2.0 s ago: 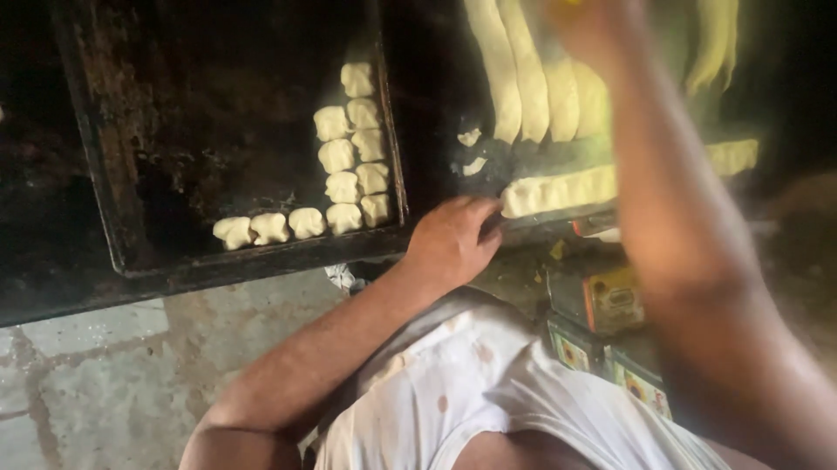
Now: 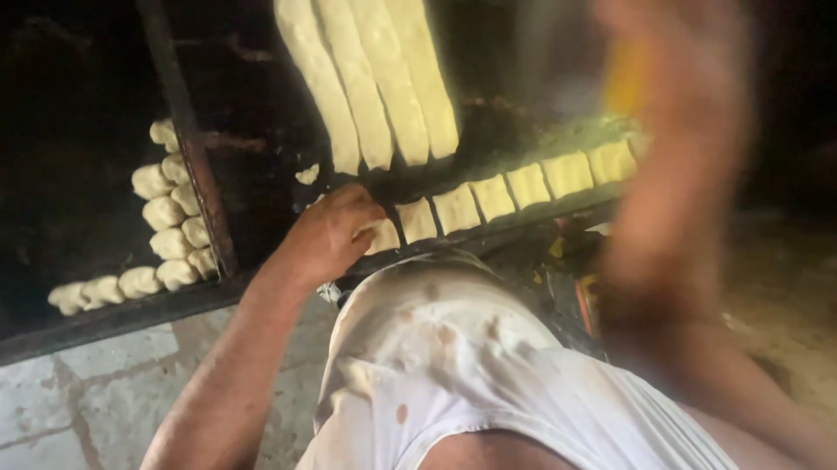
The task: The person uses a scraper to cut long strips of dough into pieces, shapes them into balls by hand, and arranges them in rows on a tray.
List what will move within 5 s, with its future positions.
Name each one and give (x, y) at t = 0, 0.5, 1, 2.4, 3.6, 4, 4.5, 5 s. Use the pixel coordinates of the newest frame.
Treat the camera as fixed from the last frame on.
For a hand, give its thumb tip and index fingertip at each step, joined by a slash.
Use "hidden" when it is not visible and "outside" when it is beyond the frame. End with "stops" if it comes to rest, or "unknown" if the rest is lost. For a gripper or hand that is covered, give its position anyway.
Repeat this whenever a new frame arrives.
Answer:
metal dough scraper with yellow handle: (588, 65) (393, 32) stops
dough piece: (379, 236) (344, 198) (245, 191) (399, 201) (316, 221) (181, 186) (184, 125) (226, 107)
left hand: (370, 237)/(382, 215) (334, 207)/(325, 179) (266, 193)/(268, 174) (394, 221)/(376, 196) (170, 224)/(93, 186) (140, 227)/(90, 195) (211, 107)/(209, 101) (222, 91)/(221, 91)
right hand: (679, 83)/(703, 38) (378, 210)/(374, 192) (392, 195)/(392, 178) (431, 192)/(431, 174) (354, 197)/(336, 155) (235, 170)/(216, 124) (320, 151)/(307, 139) (526, 142)/(523, 124)

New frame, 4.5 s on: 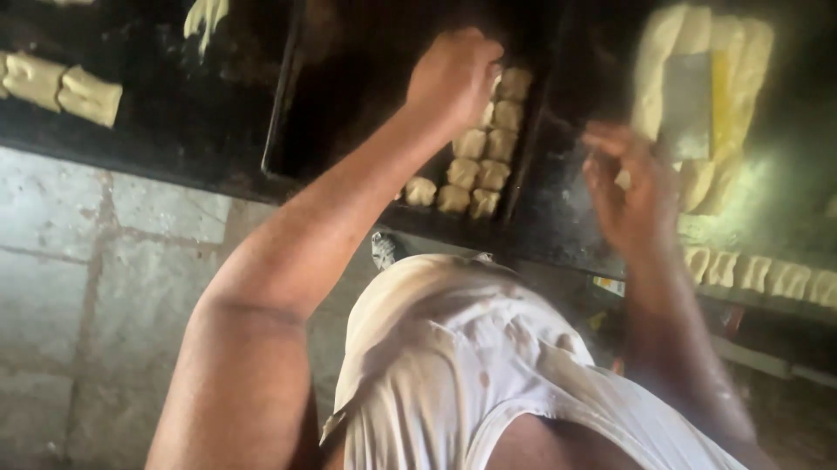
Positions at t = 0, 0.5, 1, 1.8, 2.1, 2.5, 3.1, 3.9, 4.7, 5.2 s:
dough piece: (696, 265) (696, 265) (737, 215) (669, 189) (695, 214) (694, 212) (767, 230) (687, 220) (550, 218) (456, 174)
left hand: (495, 71)/(492, 64) (488, 59)/(480, 57) (628, 227)/(625, 216) (594, 201)/(593, 187) (634, 237)/(628, 214) (622, 203)/(637, 199) (661, 230)/(649, 216) (617, 218)/(610, 209) (412, 155)/(405, 118) (444, 174)/(457, 167)
right hand: (593, 155)/(593, 140) (718, 220)/(720, 204) (658, 229)/(662, 215) (682, 219)/(671, 205) (625, 197)/(629, 182) (613, 227)/(636, 207) (664, 208)/(665, 189) (644, 207)/(640, 190) (560, 206)/(562, 180) (598, 160)/(589, 154)

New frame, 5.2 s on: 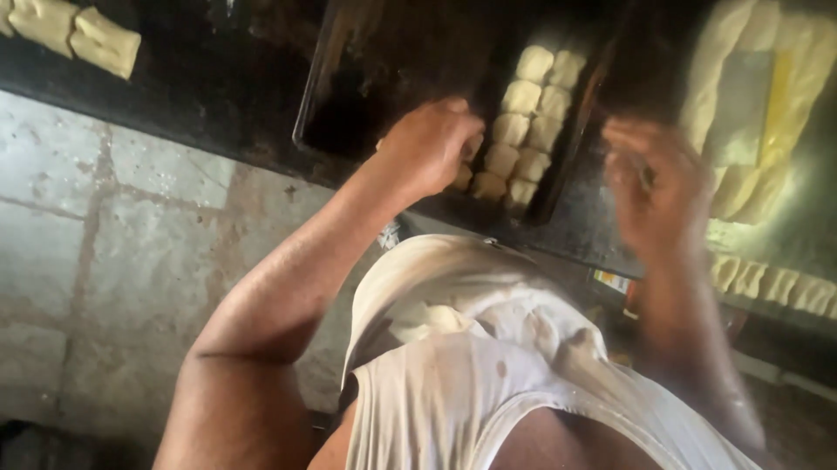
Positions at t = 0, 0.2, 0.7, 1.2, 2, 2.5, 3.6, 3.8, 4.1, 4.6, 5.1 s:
dough piece: (471, 146) (473, 148) (494, 130) (520, 109) stops
dough piece: (723, 273) (723, 273) (677, 253) (647, 201) (693, 195) (617, 181) (527, 101) (532, 76) stops
dough piece: (748, 278) (748, 278) (748, 278) (748, 278) (748, 278) (748, 278) (748, 278) (748, 278) (759, 252) (651, 160) (705, 178)
left hand: (454, 149)/(469, 143) (467, 150)/(476, 136) (545, 137)/(557, 103) (610, 204)/(616, 192) (635, 210)/(624, 179) (579, 182)/(583, 168) (487, 105)/(494, 99) (460, 79)/(453, 84) (623, 170)/(624, 144) (614, 181)/(615, 172) (637, 189)/(637, 184)
right hand: (621, 148)/(611, 141) (667, 188)/(664, 178) (692, 258)/(705, 244) (626, 211)/(626, 190) (637, 198)/(639, 184) (594, 190)/(608, 172) (741, 188)/(738, 173) (793, 223)/(791, 211) (710, 262)/(721, 257) (818, 183)/outside (674, 198)/(679, 181)

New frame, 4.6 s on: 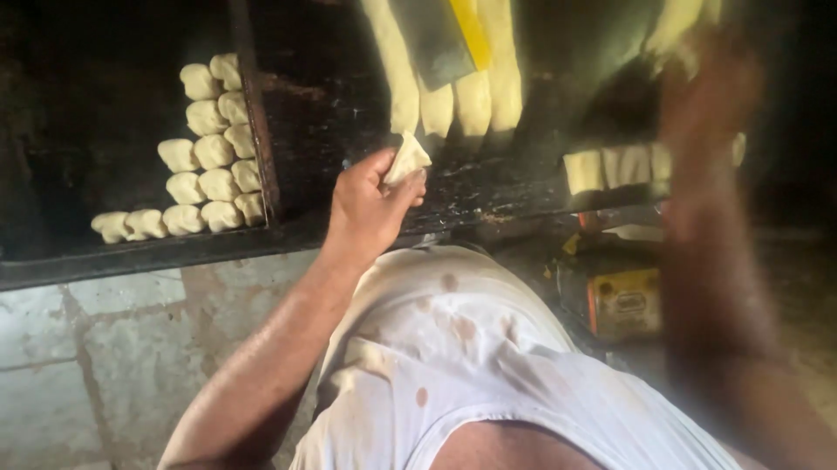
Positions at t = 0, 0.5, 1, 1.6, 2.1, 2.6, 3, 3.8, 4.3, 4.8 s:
dough piece: (407, 159) (437, 166) (405, 171) (445, 176) (435, 172) (419, 166) (401, 167) (254, 129) (285, 115) (286, 109)
left hand: (420, 177)/(423, 165) (433, 181)/(438, 173) (412, 167)/(432, 167) (448, 192)/(434, 164) (452, 183)/(454, 159) (433, 174)/(434, 155) (417, 178)/(423, 162) (226, 181)/(183, 138) (276, 113)/(277, 94) (261, 95)/(270, 93)
right hand: (669, 64)/(686, 41) (491, 164)/(491, 144) (420, 200)/(421, 172) (466, 169)/(468, 153) (496, 180)/(496, 156) (643, 79)/(649, 86) (452, 190)/(435, 167) (276, 128)/(279, 118) (423, 79)/(410, 74) (624, 116)/(622, 111)

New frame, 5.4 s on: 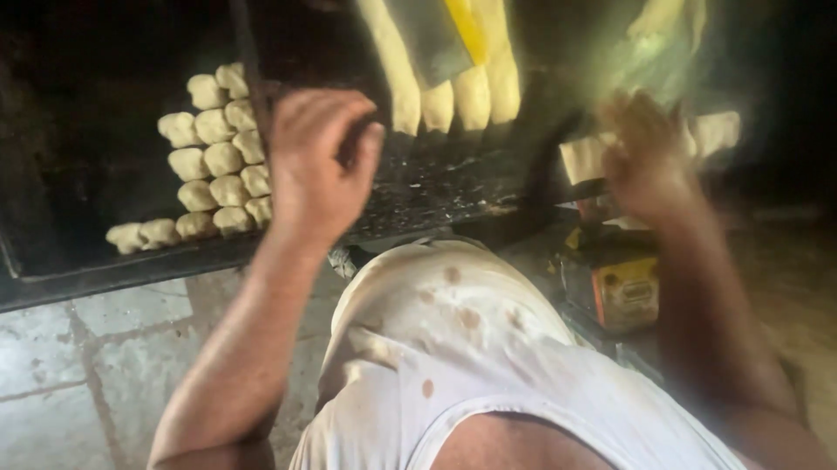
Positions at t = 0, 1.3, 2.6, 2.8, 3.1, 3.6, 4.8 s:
dough piece: (585, 159) (404, 171) (409, 170) (396, 164) (375, 178) (403, 184) (228, 98)
left hand: (373, 126)/(365, 109) (400, 201)/(402, 187) (415, 194)/(422, 162) (399, 177)/(408, 157) (385, 187)/(379, 163) (218, 185)/(196, 153) (215, 77)/(219, 66)
right hand: (608, 142)/(602, 116) (417, 162)/(420, 143) (418, 197)/(427, 187) (429, 193)/(423, 187) (391, 174)/(372, 156) (413, 191)/(412, 155) (660, 108)/(655, 99)

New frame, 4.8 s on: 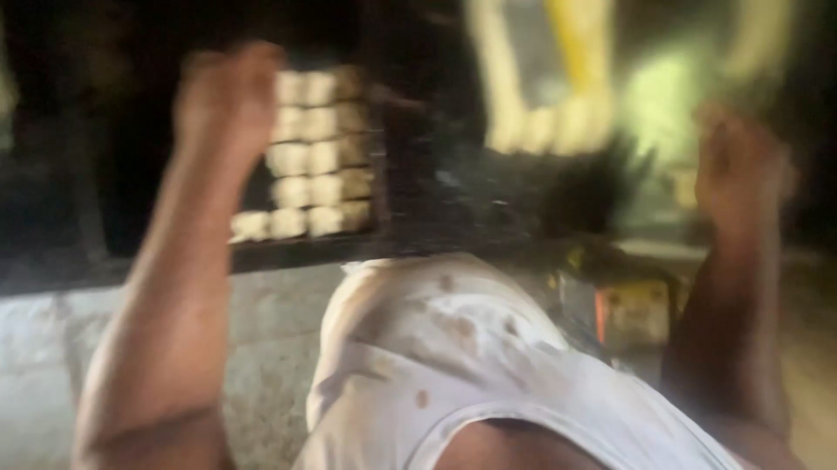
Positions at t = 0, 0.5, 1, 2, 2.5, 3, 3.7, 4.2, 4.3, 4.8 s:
dough piece: (286, 87) (200, 109) stops
dough piece: hidden (633, 190) (467, 191) (429, 201) (394, 183) (406, 193) (389, 224) (402, 207) (388, 204) (171, 245)
left hand: (272, 65)/(274, 53) (499, 185)/(495, 141) (457, 177)/(472, 168) (444, 182)/(450, 167) (422, 161)/(423, 147) (422, 162)/(424, 145) (399, 182)/(376, 144) (228, 189)/(220, 175) (212, 205)/(199, 188) (213, 201)/(217, 196)
right hand: (711, 131)/(706, 121) (640, 195)/(644, 177) (493, 172)/(490, 162) (464, 195)/(469, 194) (451, 197)/(453, 205) (456, 208)/(454, 154) (440, 182)/(435, 165) (443, 182)/(446, 171) (437, 176)/(439, 163) (305, 165)/(309, 159)

